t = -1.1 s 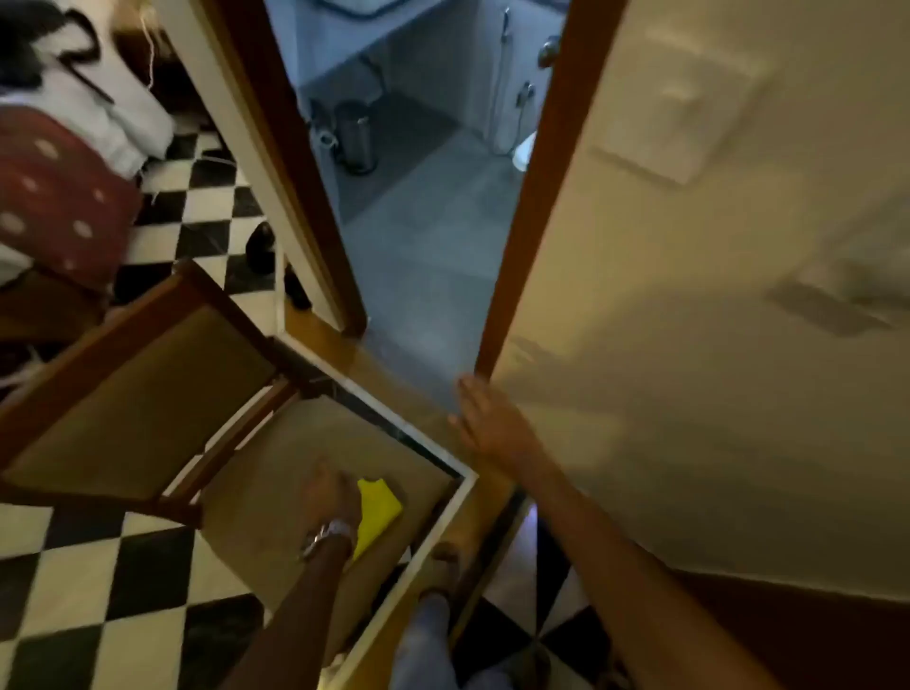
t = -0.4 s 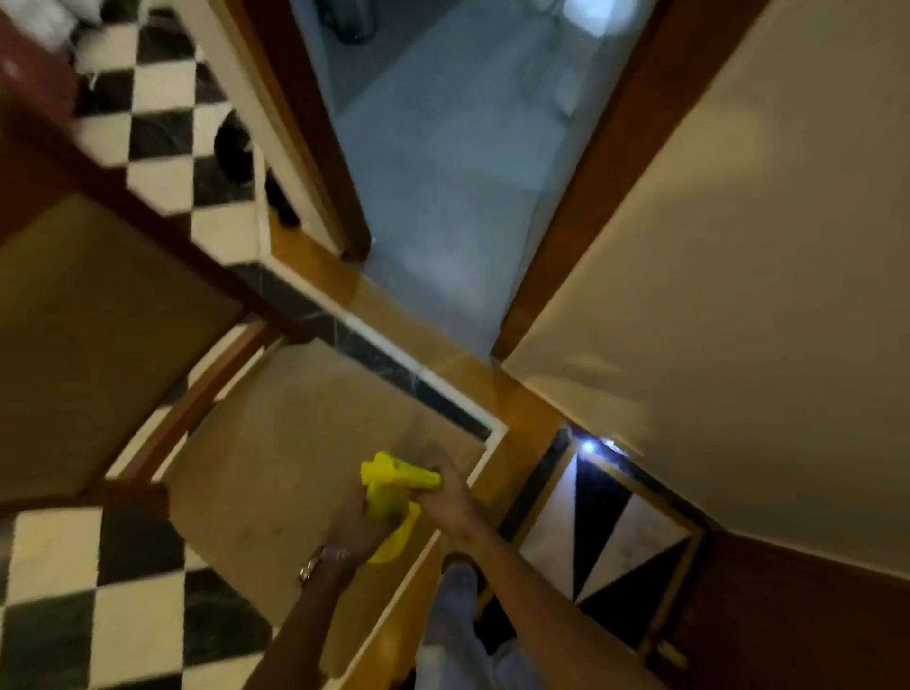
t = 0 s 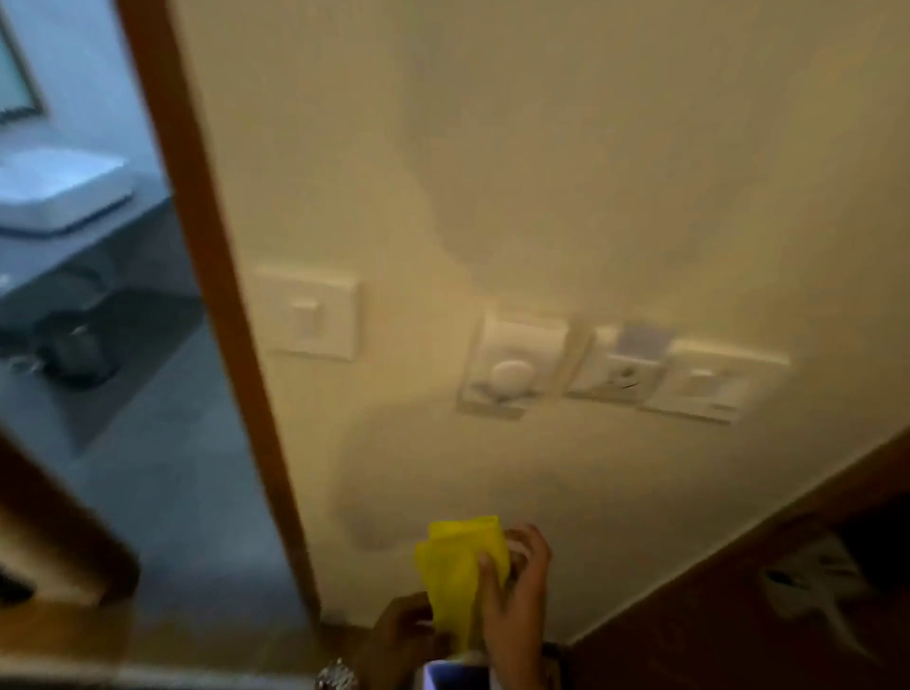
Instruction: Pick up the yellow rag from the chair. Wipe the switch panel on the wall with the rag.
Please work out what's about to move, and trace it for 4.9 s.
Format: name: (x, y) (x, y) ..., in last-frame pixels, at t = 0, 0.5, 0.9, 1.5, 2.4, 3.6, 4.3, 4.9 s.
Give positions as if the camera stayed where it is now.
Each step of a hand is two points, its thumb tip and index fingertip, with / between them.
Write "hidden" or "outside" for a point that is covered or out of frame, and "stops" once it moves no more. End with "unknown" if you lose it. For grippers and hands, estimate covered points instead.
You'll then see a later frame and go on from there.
yellow rag: (461, 572) (605, 410) (591, 403) (605, 417) (590, 419) (595, 437) stops
left hand: (432, 660)/(446, 617) (764, 173)/(735, 162) (848, 0)/outside outside outside outside outside outside
right hand: (485, 556)/(508, 528) (640, 403)/(633, 385) (596, 387)/(636, 381) (590, 392)/(649, 373) (588, 389)/(642, 376) (561, 399)/(610, 378) (555, 392)/(603, 363) (580, 393)/(633, 377)

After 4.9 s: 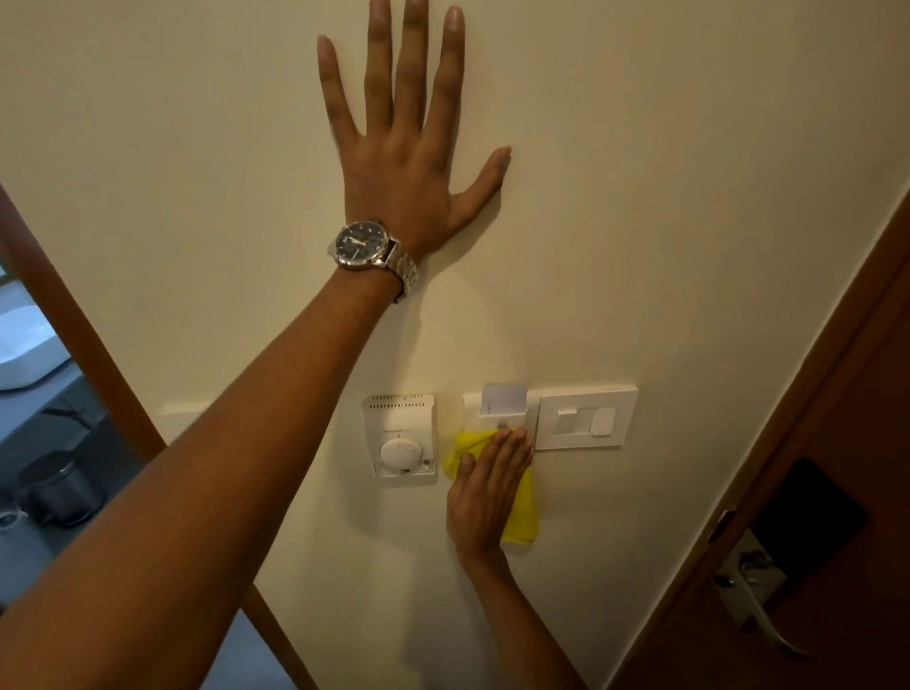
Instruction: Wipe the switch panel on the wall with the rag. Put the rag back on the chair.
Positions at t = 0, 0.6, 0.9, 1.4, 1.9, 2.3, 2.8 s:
yellow rag: (495, 484) (499, 486) (501, 477) (505, 469) (475, 501) (460, 594) outside
left hand: (499, 127)/(429, 21) (500, 133)/(430, 37) (500, 132)/(431, 37) (502, 135)/(435, 34) (376, 419)/(376, 408) (447, 567)/(436, 527) (360, 632)/(389, 626)
right hand: (475, 449)/(515, 426) (490, 452)/(530, 430) (495, 436)/(536, 412) (493, 433)/(536, 410) (498, 469)/(536, 455) (477, 523)/(485, 493) (439, 567)/(406, 577)

